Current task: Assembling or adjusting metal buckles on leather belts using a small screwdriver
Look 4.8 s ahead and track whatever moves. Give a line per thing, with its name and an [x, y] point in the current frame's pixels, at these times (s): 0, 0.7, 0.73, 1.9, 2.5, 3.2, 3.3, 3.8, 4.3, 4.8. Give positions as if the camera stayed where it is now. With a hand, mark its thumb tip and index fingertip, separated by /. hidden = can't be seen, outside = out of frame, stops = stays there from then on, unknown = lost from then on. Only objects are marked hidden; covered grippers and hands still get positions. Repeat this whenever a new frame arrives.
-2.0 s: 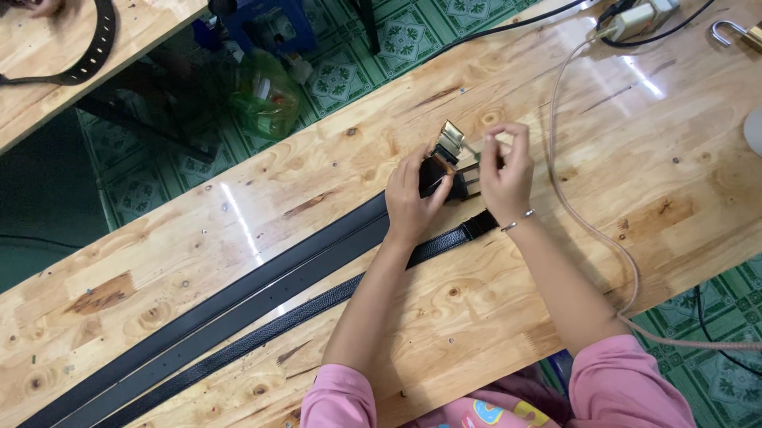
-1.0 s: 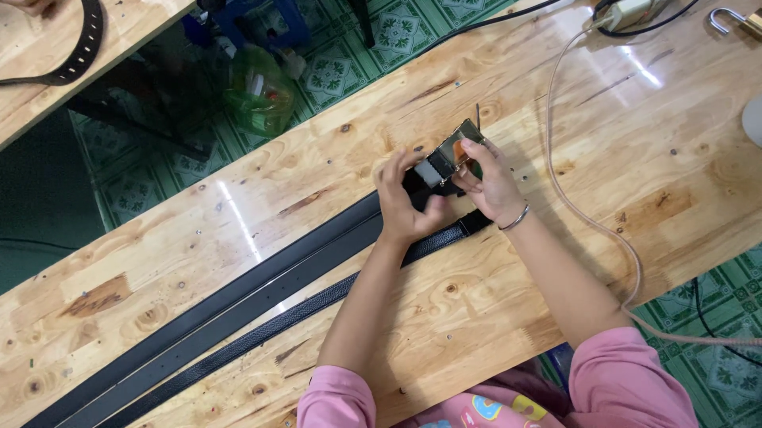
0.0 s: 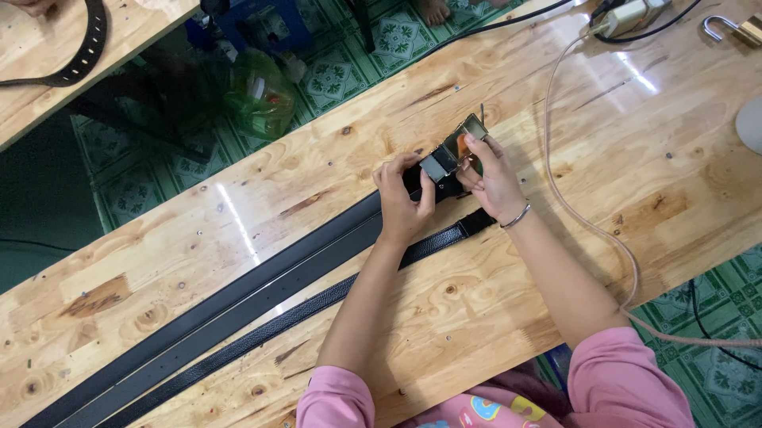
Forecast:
small green screwdriver: [480, 145] [483, 143] [483, 143] [483, 160] [468, 157] [460, 164] [461, 166] [461, 170] [464, 165] [481, 143]
left hand: [422, 172]/[418, 153] [434, 176]/[424, 159] [434, 175]/[425, 159] [441, 174]/[438, 153] [434, 168]/[427, 154] [429, 170]/[420, 152] [429, 171]/[419, 153] [429, 177]/[419, 161] [439, 173]/[420, 153] [439, 165]/[430, 142]
right hand: [465, 137]/[467, 148] [458, 138]/[466, 147] [458, 138]/[466, 147] [463, 150]/[457, 163] [434, 178]/[440, 145] [435, 174]/[434, 163] [434, 172]/[438, 166] [424, 163]/[438, 173] [435, 154]/[442, 162] [462, 137]/[474, 118]

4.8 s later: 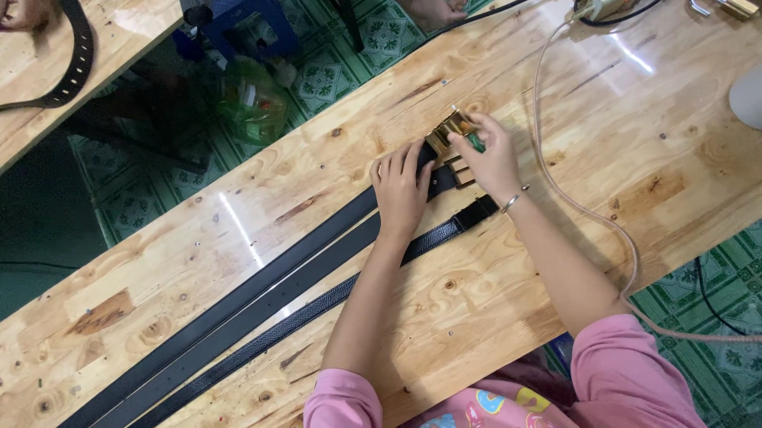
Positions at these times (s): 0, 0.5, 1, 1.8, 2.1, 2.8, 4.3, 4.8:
small green screwdriver: [472, 137] [485, 112] [478, 118] [443, 152] [440, 158] stops
left hand: [430, 162]/[420, 139] [421, 169]/[420, 151] [453, 193]/[431, 174] stops
right hand: [452, 132]/[463, 112] [485, 117]/[494, 91] [470, 122]/[497, 97] [436, 157]/[433, 136] [433, 162]/[428, 139] [434, 156]/[431, 147] [440, 154]/[433, 145] [447, 148]/[434, 138]

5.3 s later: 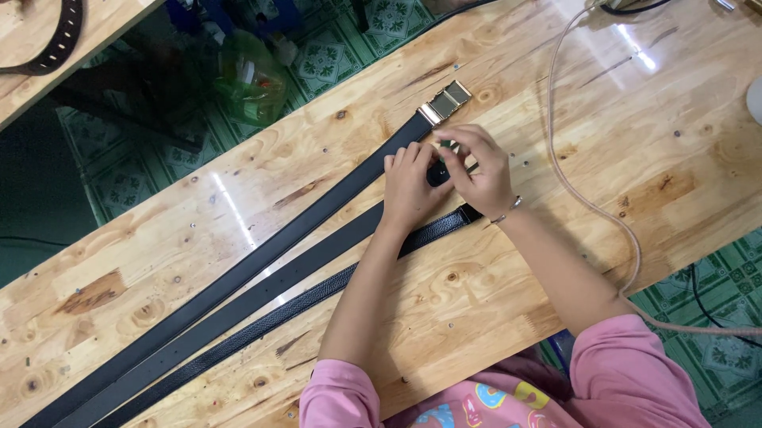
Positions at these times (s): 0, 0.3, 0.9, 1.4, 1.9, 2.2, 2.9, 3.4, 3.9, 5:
left hand: [455, 179]/[436, 163] [454, 179]/[439, 161] [450, 186]/[434, 165] [450, 187]/[433, 165] [448, 180]/[432, 166] [456, 185]/[435, 164] [403, 166]/[408, 123] [387, 154]/[370, 157] [385, 147]/[368, 153] [381, 143]/[365, 130]

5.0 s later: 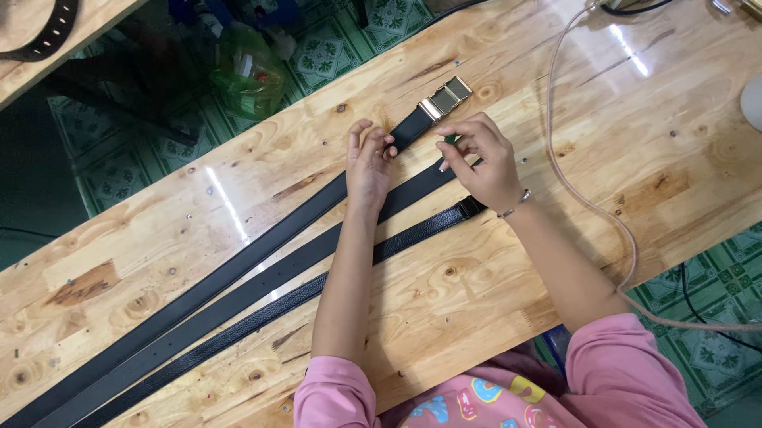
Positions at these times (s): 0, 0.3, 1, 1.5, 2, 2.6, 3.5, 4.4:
right hand: [444, 143]/[441, 129] [443, 143]/[445, 125] [457, 130]/[451, 113] [445, 136]/[439, 117] [445, 141]/[446, 127] [447, 133]/[460, 116] [448, 138]/[443, 117] [444, 140]/[443, 125]

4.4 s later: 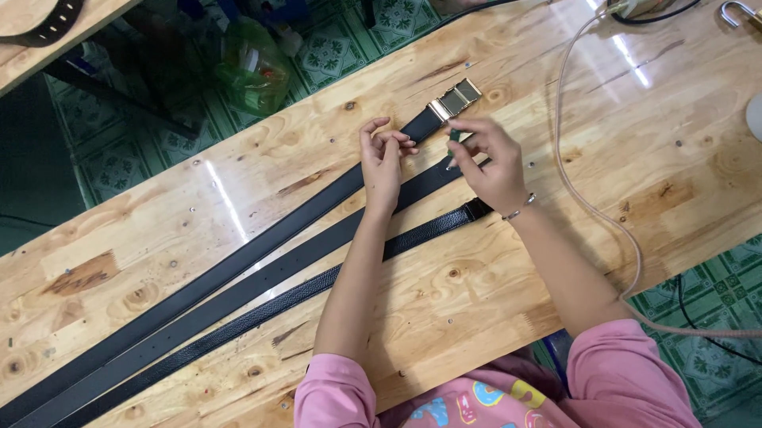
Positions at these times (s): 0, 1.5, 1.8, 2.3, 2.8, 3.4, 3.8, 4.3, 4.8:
small green screwdriver: [454, 143] [461, 142] [464, 145] [454, 146] [454, 148] [460, 147] [459, 145] [466, 149] [477, 149]
left hand: [393, 141]/[387, 121] [395, 139]/[404, 149] [399, 139]/[401, 157] [399, 140]/[403, 146] [398, 141]/[404, 141] [401, 141]/[403, 156] [399, 140]/[400, 152] [397, 144]/[394, 145] [408, 156]/[409, 153]
right hand: [455, 140]/[455, 126] [455, 138]/[456, 123] [460, 136]/[471, 122] [454, 143]/[454, 128] [451, 149]/[457, 137] [458, 136]/[455, 124] [464, 139]/[447, 117] [453, 143]/[456, 129] [459, 143]/[464, 136]

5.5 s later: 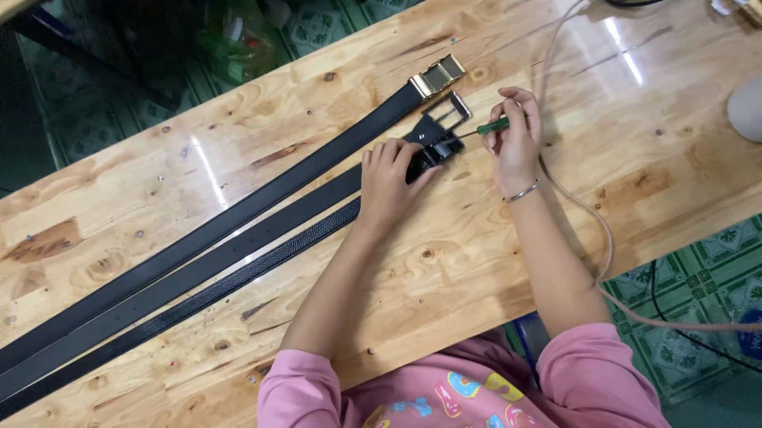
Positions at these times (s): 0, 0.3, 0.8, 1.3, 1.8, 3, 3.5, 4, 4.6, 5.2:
small green screwdriver: [486, 128] [472, 131] [470, 131] [487, 124] [483, 129] [484, 134] [483, 134] [484, 134] [487, 135] [476, 147]
right hand: [508, 101]/[505, 93] [489, 102]/[485, 96] [488, 103]/[482, 98] [509, 96]/[506, 88] [498, 100]/[495, 92] [494, 102]/[492, 98] [490, 105]/[492, 99] [495, 102]/[488, 100] [497, 102]/[500, 96] [490, 122]/[487, 110]

